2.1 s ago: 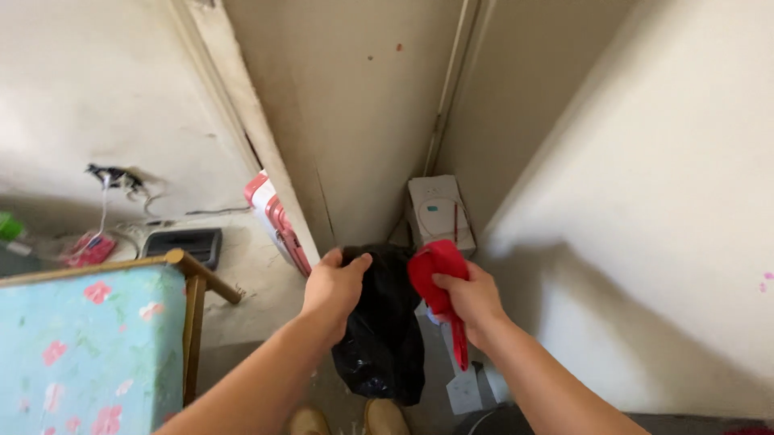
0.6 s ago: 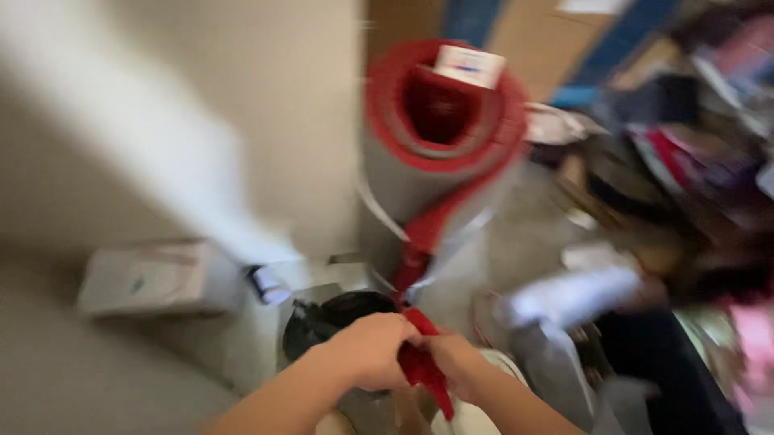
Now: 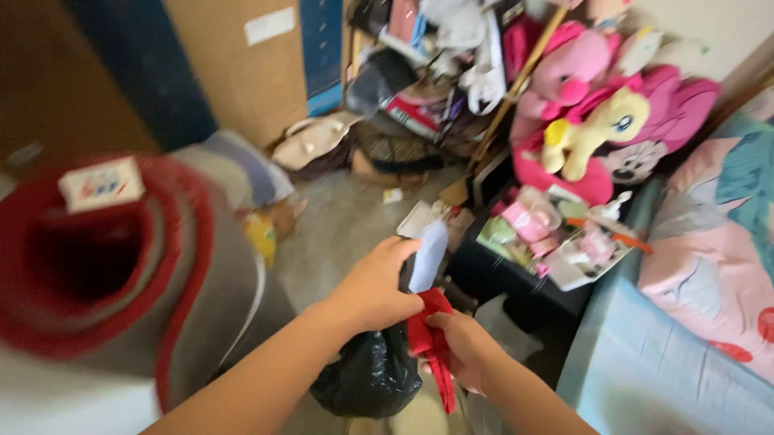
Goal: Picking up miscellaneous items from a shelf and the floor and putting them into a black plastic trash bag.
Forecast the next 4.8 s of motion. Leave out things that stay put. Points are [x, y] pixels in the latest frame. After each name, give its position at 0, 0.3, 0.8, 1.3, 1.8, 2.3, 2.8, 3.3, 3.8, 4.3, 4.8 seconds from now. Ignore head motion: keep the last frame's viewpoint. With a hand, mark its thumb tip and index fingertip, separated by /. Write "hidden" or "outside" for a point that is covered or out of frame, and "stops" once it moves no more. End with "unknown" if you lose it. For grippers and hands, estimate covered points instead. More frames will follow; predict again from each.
black plastic trash bag: [366, 369] [424, 259] [427, 141] [397, 78] [398, 29] [362, 18] [330, 24] outside outside outside outside
red pouch with strap: [429, 326] [452, 259] [463, 227] [477, 212] [444, 179] stops
left hand: [418, 299]/[419, 241] [447, 182]/[448, 144] [449, 90]/[453, 59] [393, 37]/[398, 14] [396, 33]/[403, 4] outside outside outside outside outside outside
right hand: [428, 317]/[417, 315] [470, 222]/[457, 220] [469, 163]/[459, 165] [482, 180]/[480, 184] [463, 142]/[460, 145] [416, 57]/[416, 64] [379, 79]/[375, 82] [371, 12]/outside outside outside outside

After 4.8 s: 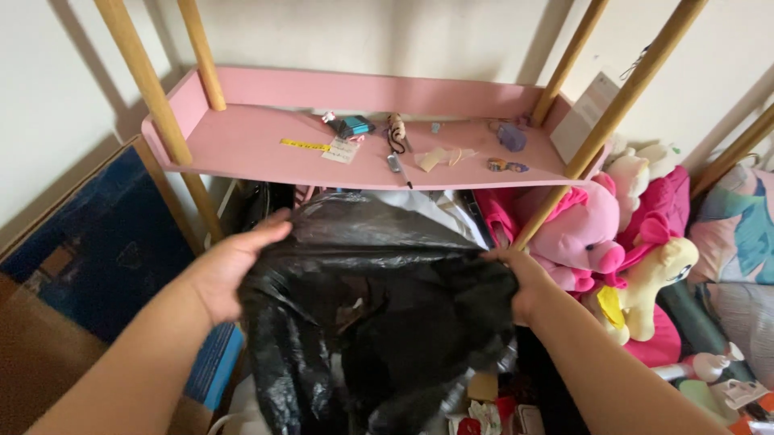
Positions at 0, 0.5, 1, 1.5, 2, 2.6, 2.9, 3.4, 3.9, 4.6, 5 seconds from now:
black plastic trash bag: [377, 320] [391, 323] [398, 305] [402, 334] [397, 355] [340, 402] [359, 340] [442, 352] [469, 333] [485, 321] [467, 297]
small purple box: [512, 137] [512, 137] [512, 137] [494, 175] [506, 174] [468, 217] [521, 194] [567, 275] [585, 310] [598, 287] [589, 284]
left hand: [290, 219]/[301, 215] [319, 243]/[332, 257] [365, 288]/[353, 253] [339, 324]/[328, 291] [324, 360]/[306, 328] [286, 387]/[281, 366] [327, 297]/[315, 283] [420, 312]/[419, 314] [469, 297]/[466, 298] [470, 289]/[477, 292] [435, 260]/[451, 243]
right hand: [484, 254]/[471, 265] [490, 230]/[474, 240] [449, 222]/[443, 230] [497, 191]/[509, 180] [516, 186]/[506, 186] [490, 208]/[445, 200] [547, 208]/[499, 182] [619, 282]/[564, 249] [625, 313]/[571, 289] [634, 292]/[576, 275] [621, 280]/[569, 264]

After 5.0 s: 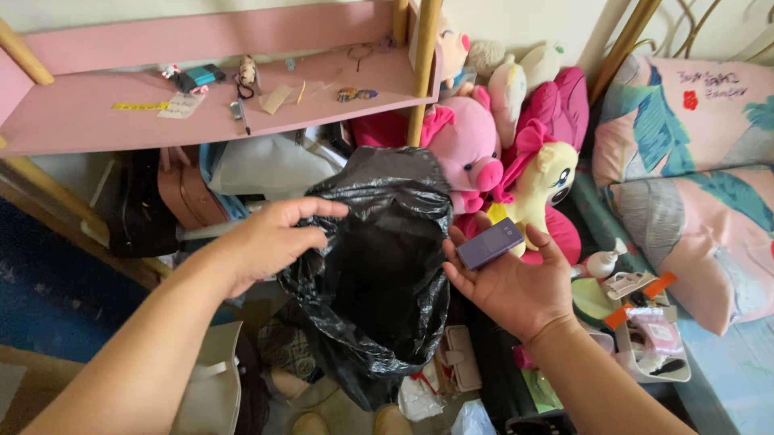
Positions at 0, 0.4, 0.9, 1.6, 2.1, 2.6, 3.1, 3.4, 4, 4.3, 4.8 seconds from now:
black plastic trash bag: [373, 275] [385, 270] [380, 226] [338, 183] [355, 195] [348, 209] [331, 232] [302, 250] [175, 312] [139, 326] [35, 278]
small purple box: [490, 244] [500, 274] [427, 308] [419, 229] [539, 295] [558, 294] [541, 272] [508, 279] stops
left hand: [327, 244]/[347, 216] [314, 221]/[330, 193] [321, 171]/[302, 138] [282, 167]/[303, 151] [325, 164]/[317, 193] [361, 198]/[330, 226] [334, 217]/[307, 248] [292, 226]/[261, 267] outside/[18, 313] outside outside
right hand: [531, 223]/[478, 214] [511, 239]/[492, 241] [425, 288]/[404, 280] [414, 210]/[412, 214] [567, 290]/[541, 282] [563, 294]/[551, 293] [556, 267]/[545, 270] [433, 232]/[426, 236] [302, 287]/[304, 271] [279, 282]/[284, 260] [289, 90]/[293, 74]

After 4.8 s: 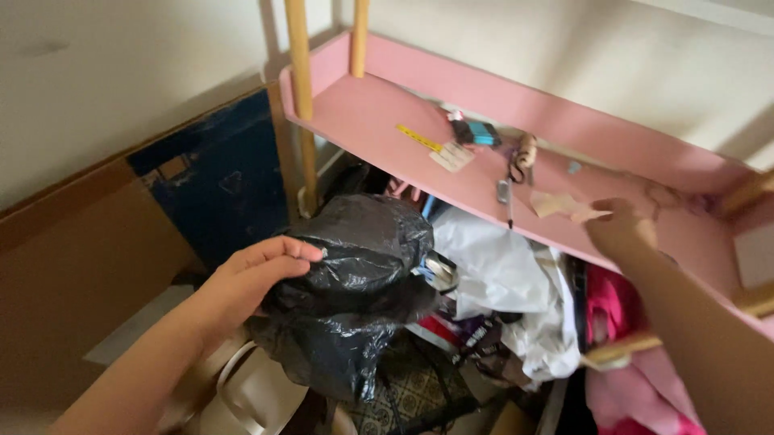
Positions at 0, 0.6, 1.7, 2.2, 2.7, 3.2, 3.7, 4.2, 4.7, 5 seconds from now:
black plastic trash bag: [345, 290] [341, 274] [352, 273] [422, 243] [521, 308] outside outside [398, 356] [354, 299] [354, 289]
small clear packet with pale yellow item: [583, 214] [618, 193] [633, 189] hidden hidden hidden hidden hidden hidden hidden
left hand: [306, 260]/[320, 262] [342, 243]/[348, 246] [383, 247]/[387, 249] [466, 310]/[470, 316] [562, 407]/[560, 409] outside outside/[479, 428] [396, 340]/[396, 336] [365, 278]/[366, 279] [374, 264]/[374, 265]
right hand: [583, 221]/[594, 208] [630, 181]/[633, 182] [649, 179]/[643, 181] outside outside outside outside [576, 338]/[571, 339] [548, 213]/[557, 202] [561, 209]/[564, 188]

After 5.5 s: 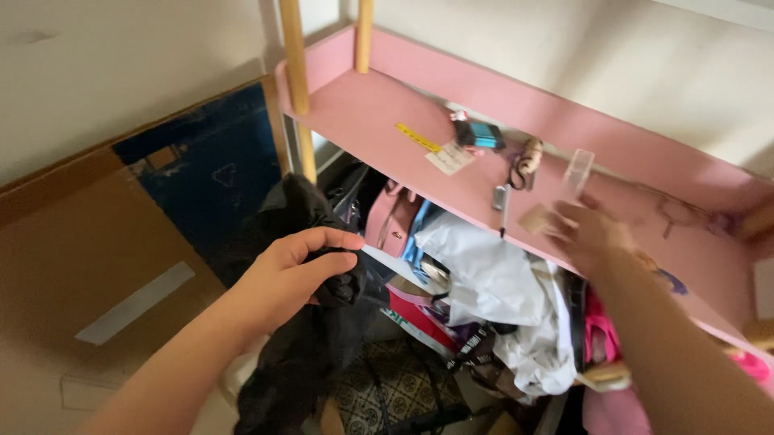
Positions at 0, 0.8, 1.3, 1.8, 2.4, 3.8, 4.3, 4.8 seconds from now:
black plastic trash bag: [302, 320] [321, 310] [310, 289] [370, 269] [344, 270] [402, 308] [401, 305] [410, 290]
clear plastic case: [577, 175] [463, 233] [386, 269] [399, 280] hidden hidden hidden hidden
left hand: [349, 261]/[361, 251] [364, 249]/[386, 195] [345, 234]/[369, 162] [358, 260]/[404, 178] [360, 216]/[392, 179] [388, 284]/[419, 258] [390, 278]/[418, 253] [408, 264]/[434, 236]
right hand: [573, 206]/[574, 192] [473, 229]/[474, 220] [383, 291]/[382, 263] [400, 303]/[406, 285] [519, 286]/[518, 278] [620, 177]/[635, 169] [606, 169]/[598, 137] unknown

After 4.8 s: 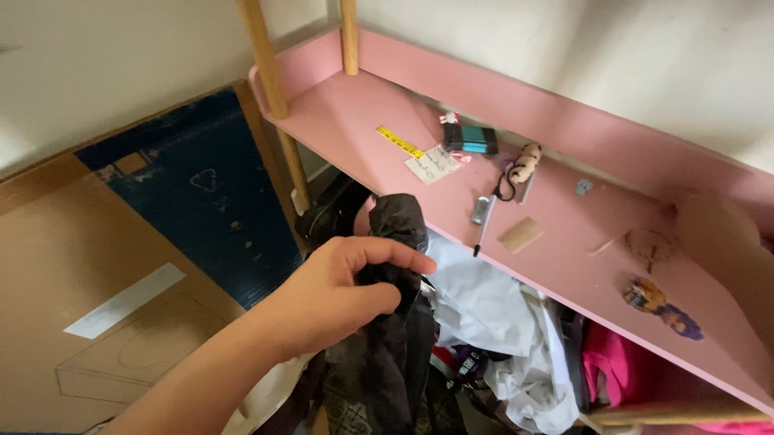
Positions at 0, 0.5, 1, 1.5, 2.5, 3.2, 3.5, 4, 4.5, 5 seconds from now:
black plastic trash bag: [387, 332] [415, 336] [415, 335] [412, 329] [409, 323] [390, 332] [378, 343] [400, 309] [378, 300] [339, 309]
thin cotton swab stick: [603, 247] [603, 247] [603, 247] [603, 247] [603, 247] [607, 218] [608, 205] hidden hidden hidden
left hand: [390, 304]/[429, 277] [427, 286]/[460, 252] [448, 230]/[464, 203] [442, 221]/[457, 201] [443, 222]/[462, 210] [430, 256]/[448, 255] [424, 285]/[449, 242] [423, 281]/[441, 208] [436, 279]/[458, 178] [402, 264]/[403, 189]

